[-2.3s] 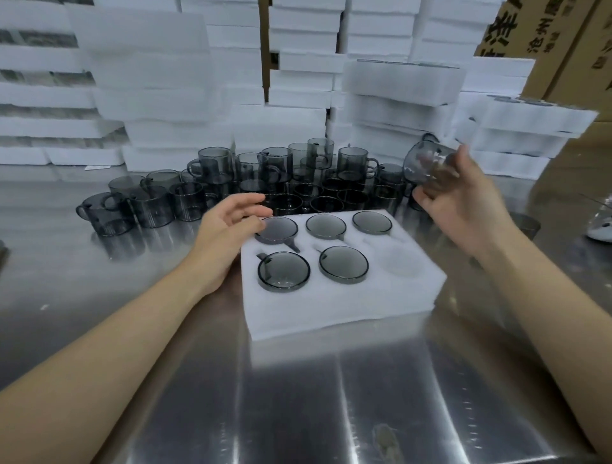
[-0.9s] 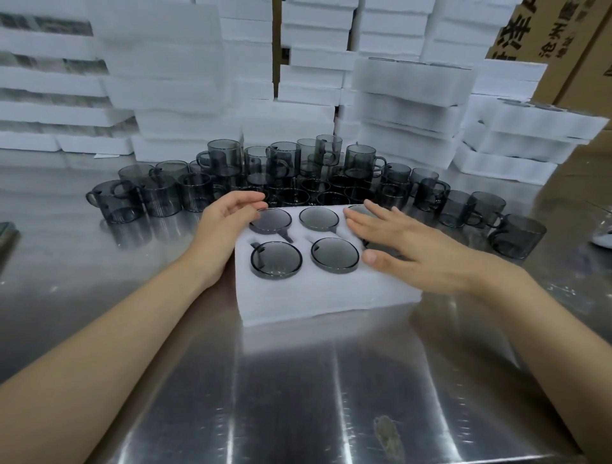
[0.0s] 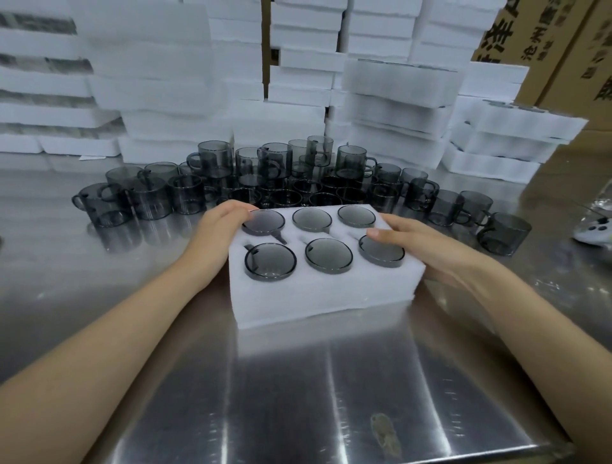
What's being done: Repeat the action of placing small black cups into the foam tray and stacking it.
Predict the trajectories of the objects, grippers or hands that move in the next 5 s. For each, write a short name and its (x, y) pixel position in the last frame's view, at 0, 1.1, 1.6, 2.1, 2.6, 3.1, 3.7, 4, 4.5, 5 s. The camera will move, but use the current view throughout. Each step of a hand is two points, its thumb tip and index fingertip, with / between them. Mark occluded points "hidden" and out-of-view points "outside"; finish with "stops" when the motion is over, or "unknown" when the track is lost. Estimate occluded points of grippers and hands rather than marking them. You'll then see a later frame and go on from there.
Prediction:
white foam tray with cups: (325, 266) (327, 252) (343, 213) (344, 187) (337, 199) (325, 195) outside (8, 185) (84, 179) (123, 178)
smoky black glass cup: (382, 251) (387, 246) (412, 225) (402, 216) (394, 220) (381, 206) (11, 120) (81, 154) (148, 155) (182, 156)
left hand: (248, 210)/(264, 209) (242, 203)/(243, 183) (265, 185)/(249, 170) (282, 210)/(285, 188) (281, 216)/(286, 201) (261, 198)/(264, 189) outside outside (73, 174)/(21, 193) (102, 176)/(55, 190)
right hand: (366, 238)/(352, 220) (384, 217)/(380, 175) (409, 197)/(398, 163) (393, 216)/(400, 164) (379, 231)/(386, 170) (404, 191)/(390, 169) (383, 209)/(354, 217) (384, 211)/(357, 220) (377, 217)/(355, 225) (372, 221)/(353, 227)

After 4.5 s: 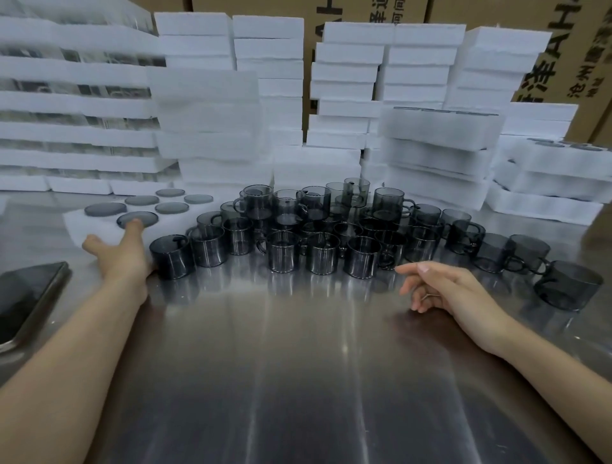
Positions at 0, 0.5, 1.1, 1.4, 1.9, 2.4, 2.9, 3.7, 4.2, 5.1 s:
white foam tray with cups: (143, 220) (176, 220) (181, 223) stops
smoky black glass cup: (198, 199) (228, 200) stops
white foam tray: (316, 172) (316, 172) (316, 172) (316, 172) (307, 161) (299, 105) (373, 372) (385, 372) (383, 333) (382, 334)
smoky black glass cup: (362, 257) (362, 257) (362, 257) (362, 257) (362, 257) (362, 257) (362, 257) (373, 263) (427, 146) (347, 222)
left hand: (135, 217)/(92, 232) (158, 219)/(119, 231) (186, 206)/(175, 181) (336, 266)/(336, 247) (326, 268)/(325, 257) (321, 266)/(321, 251) (227, 225)/(247, 215) (308, 288)/(303, 293) (307, 261)/(291, 281) (291, 237)/(302, 226)
right hand: (418, 265)/(394, 271) (413, 268)/(392, 273) (407, 259)/(394, 257) (378, 166)/(362, 160) (333, 169)/(323, 159) (329, 132)/(329, 117) (426, 403)/(391, 378) (383, 292)/(386, 274) (433, 152)/(428, 153) (353, 214)/(357, 230)

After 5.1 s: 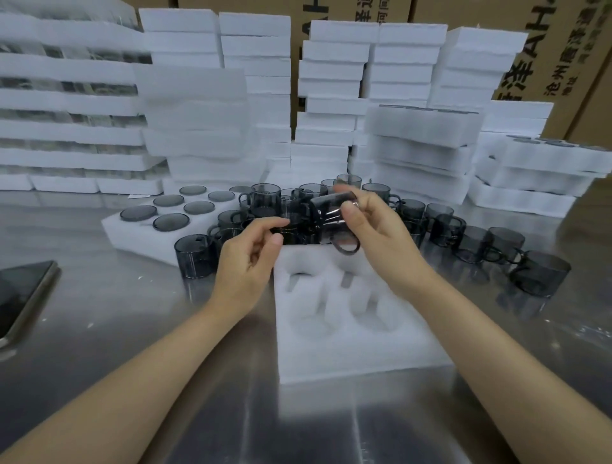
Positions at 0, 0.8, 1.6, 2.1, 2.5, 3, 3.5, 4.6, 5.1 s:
smoky black glass cup: (334, 216) (304, 256) (301, 267) stops
smoky black glass cup: (410, 238) (410, 238) (410, 238) (410, 238) (412, 239) (422, 179) (357, 232) (350, 266) (350, 266)
left hand: (281, 231)/(291, 220) (283, 232)/(295, 235) (299, 264)/(295, 268) (285, 257)/(301, 250) (283, 259)/(301, 254) stops
right hand: (340, 208)/(343, 223) (303, 259)/(300, 214) (302, 274)/(286, 254) (443, 238)/(419, 221) (413, 250)/(418, 234) (426, 181)/(420, 184) (371, 220)/(371, 226) (413, 222)/(403, 202) (399, 252)/(394, 255)

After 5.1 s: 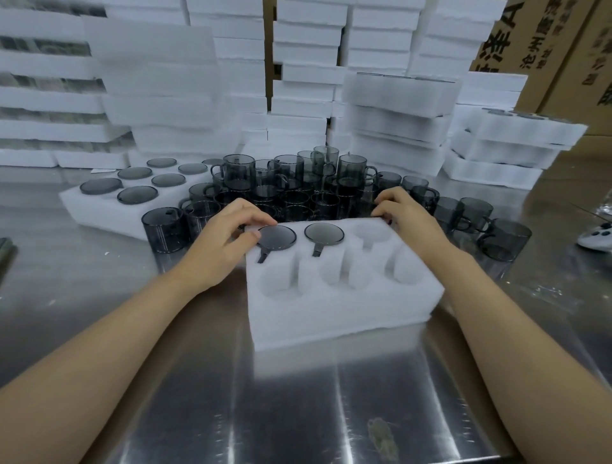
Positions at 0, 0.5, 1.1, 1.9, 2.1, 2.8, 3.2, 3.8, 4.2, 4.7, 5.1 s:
smoky black glass cup: (363, 207) (383, 185) (325, 211) (368, 212) (378, 224) (371, 230) stops
smoky black glass cup: (505, 240) (505, 240) (505, 240) (505, 240) (505, 240) (505, 240) (505, 240) (505, 240) (505, 240) (443, 239) (402, 224)
left hand: (258, 231)/(278, 225) (258, 230)/(279, 225) (258, 229)/(279, 224) (257, 230)/(278, 225) (258, 230)/(279, 225) (245, 216)/(264, 212) (244, 218)/(264, 220) (242, 221)/(262, 228) stops
right hand: (374, 222)/(369, 226) (389, 161)/(381, 178) (364, 206)/(344, 172) (362, 192)/(353, 182) (360, 208)/(352, 194) (359, 235)/(337, 212) (369, 236)/(348, 204) (353, 234)/(337, 212) (433, 187)/(426, 183) (443, 223)/(436, 208) (422, 226)/(400, 221)

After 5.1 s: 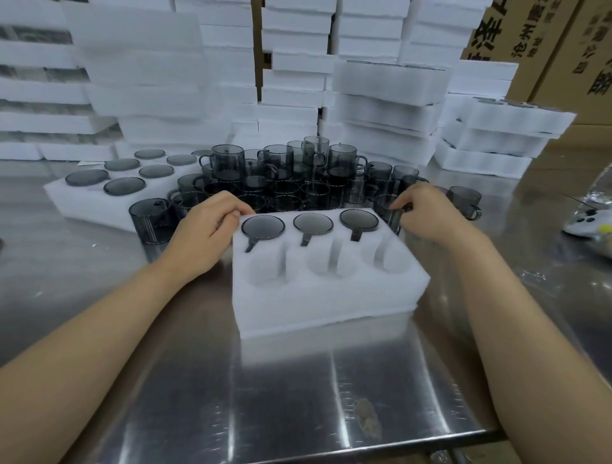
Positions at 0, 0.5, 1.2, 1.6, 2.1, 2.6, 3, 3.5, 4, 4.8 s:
smoky black glass cup: (390, 211) (355, 173) (266, 223) (266, 254) (267, 260) (269, 263) (268, 268) stops
smoky black glass cup: (152, 221) (152, 221) (152, 221) (152, 221) (152, 221) (153, 218) (151, 218) (273, 171) (321, 190) (333, 252)
left hand: (233, 210)/(252, 218) (233, 210)/(253, 218) (235, 211)/(252, 222) (234, 210)/(253, 217) (230, 206)/(247, 209) (187, 221)/(171, 199) (179, 226)/(174, 189) (299, 196)/(293, 194) (302, 216)/(291, 169) (237, 193)/(246, 170)
right hand: (411, 214)/(389, 209) (369, 147)/(359, 162) (264, 249)/(289, 240) (256, 292)/(304, 255) (265, 271)/(257, 239) (265, 278)/(255, 235) (275, 277)/(257, 250) (299, 220)/(306, 147) (307, 194)/(315, 161) (338, 255)/(309, 222)

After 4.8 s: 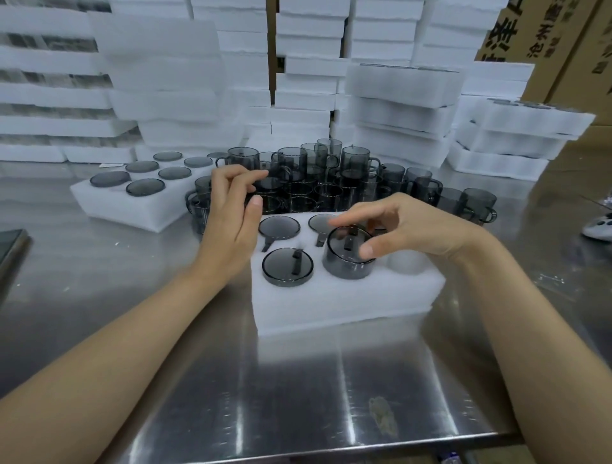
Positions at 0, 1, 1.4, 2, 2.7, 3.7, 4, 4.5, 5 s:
smoky black glass cup: (203, 210) (208, 211) (207, 210) (316, 201) (382, 208) (404, 246) (404, 249) (402, 255) (403, 256)
left hand: (255, 194)/(263, 172) (226, 217)/(219, 208) (222, 206)/(202, 195) (315, 230)/(300, 161) (241, 191)/(228, 158) (249, 198)/(254, 180) (250, 198)/(255, 179) (248, 198)/(253, 182) (270, 210)/(240, 238)
right hand: (354, 255)/(325, 222) (360, 279)/(331, 243) (352, 275)/(332, 249) (323, 239)/(320, 168) (387, 204)/(381, 189) (409, 263)/(388, 232) (419, 256)/(386, 232) (419, 275)/(381, 243) (395, 229)/(381, 242)

